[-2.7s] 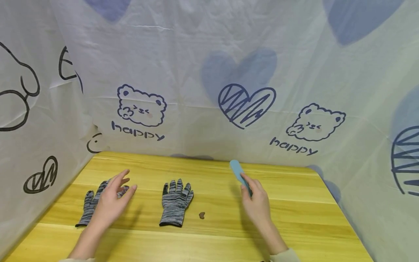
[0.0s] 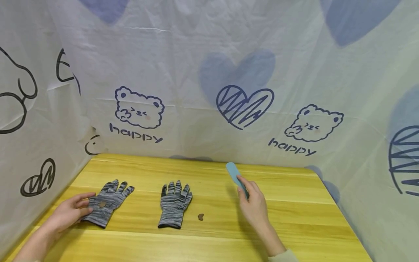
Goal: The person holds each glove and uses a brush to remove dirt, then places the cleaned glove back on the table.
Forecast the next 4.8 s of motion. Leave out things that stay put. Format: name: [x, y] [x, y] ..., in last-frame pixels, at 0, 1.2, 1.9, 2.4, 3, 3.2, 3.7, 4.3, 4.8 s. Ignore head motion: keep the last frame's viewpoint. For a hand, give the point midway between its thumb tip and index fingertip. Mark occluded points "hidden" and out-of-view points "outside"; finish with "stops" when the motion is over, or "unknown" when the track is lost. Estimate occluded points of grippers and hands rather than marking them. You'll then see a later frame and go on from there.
light blue scrub brush: [238, 180] [237, 180] [231, 180] [225, 184] [221, 185] [219, 187] [217, 188] stops
grey striped knit glove: [107, 203] [134, 181] [174, 179] [199, 182] [201, 185] [202, 186] [202, 189] [204, 191] [203, 192]
small brown dirt clump: [102, 205] [134, 177] [174, 174] [200, 177] [204, 180] hidden hidden hidden hidden
left hand: [100, 196] [128, 174] [165, 171] [189, 173] [193, 177] [193, 178] [196, 182] [200, 185] [196, 185]
right hand: [235, 179] [235, 179] [228, 180] [223, 183] [220, 185] [218, 186] stops

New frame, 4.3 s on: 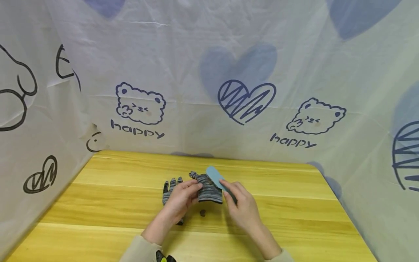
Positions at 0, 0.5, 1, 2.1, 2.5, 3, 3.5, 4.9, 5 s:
small brown dirt clump: hidden hidden [213, 182] [211, 180] [210, 179] [211, 192] [212, 207] stops
left hand: [202, 181] [199, 181] [195, 180] [190, 178] [190, 174] [189, 174] [188, 178] stops

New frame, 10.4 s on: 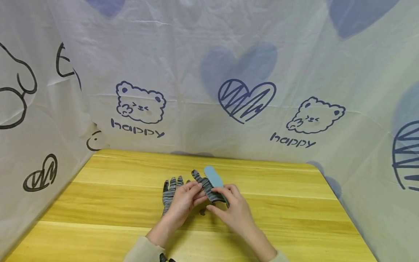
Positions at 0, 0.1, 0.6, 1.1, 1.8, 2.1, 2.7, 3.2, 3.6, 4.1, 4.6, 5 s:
light blue scrub brush: [218, 185] [218, 185] [218, 185] [224, 182] [231, 179] [229, 179] [227, 182] [224, 186] [227, 183] [214, 187] stops
grey striped knit glove: [208, 188] [208, 188] [208, 185] [212, 185] [217, 178] [214, 179] [211, 182] [206, 183] [205, 183] stops
left hand: [202, 184] [203, 184] [204, 184] [207, 182] [215, 190] [215, 191] [208, 188] [198, 181] stops
right hand: [209, 195] [210, 194] [214, 191] [221, 185] [232, 179] [230, 180] [226, 182] [222, 186] [228, 178] [214, 184] [213, 187] [217, 185]

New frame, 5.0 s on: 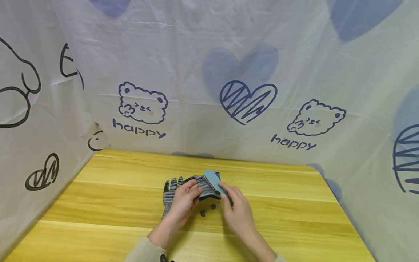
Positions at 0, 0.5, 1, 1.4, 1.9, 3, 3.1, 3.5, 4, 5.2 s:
light blue scrub brush: [219, 187] [227, 182] [216, 188] [218, 187] [228, 182] [217, 189] [217, 189] [220, 186] [227, 184] [219, 187]
right hand: [218, 186] [224, 181] [215, 187] [218, 186] [226, 181] [217, 187] [217, 186] [219, 185] [226, 182] [219, 186]

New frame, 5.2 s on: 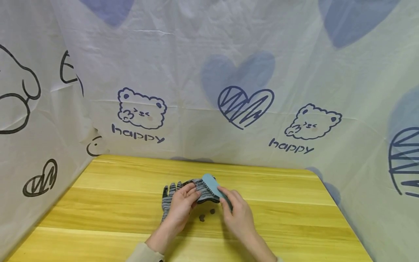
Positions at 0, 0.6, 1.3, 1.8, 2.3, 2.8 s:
light blue scrub brush: [218, 191] [223, 190] [232, 184] [239, 196] [236, 208] [235, 215]
grey striped knit glove: [203, 190] [204, 190] [196, 183] [162, 187] [145, 199] [141, 203]
left hand: [196, 185] [196, 185] [187, 179] [154, 183] [140, 193] [131, 198]
right hand: [218, 190] [222, 188] [231, 183] [237, 194] [234, 206] [230, 211]

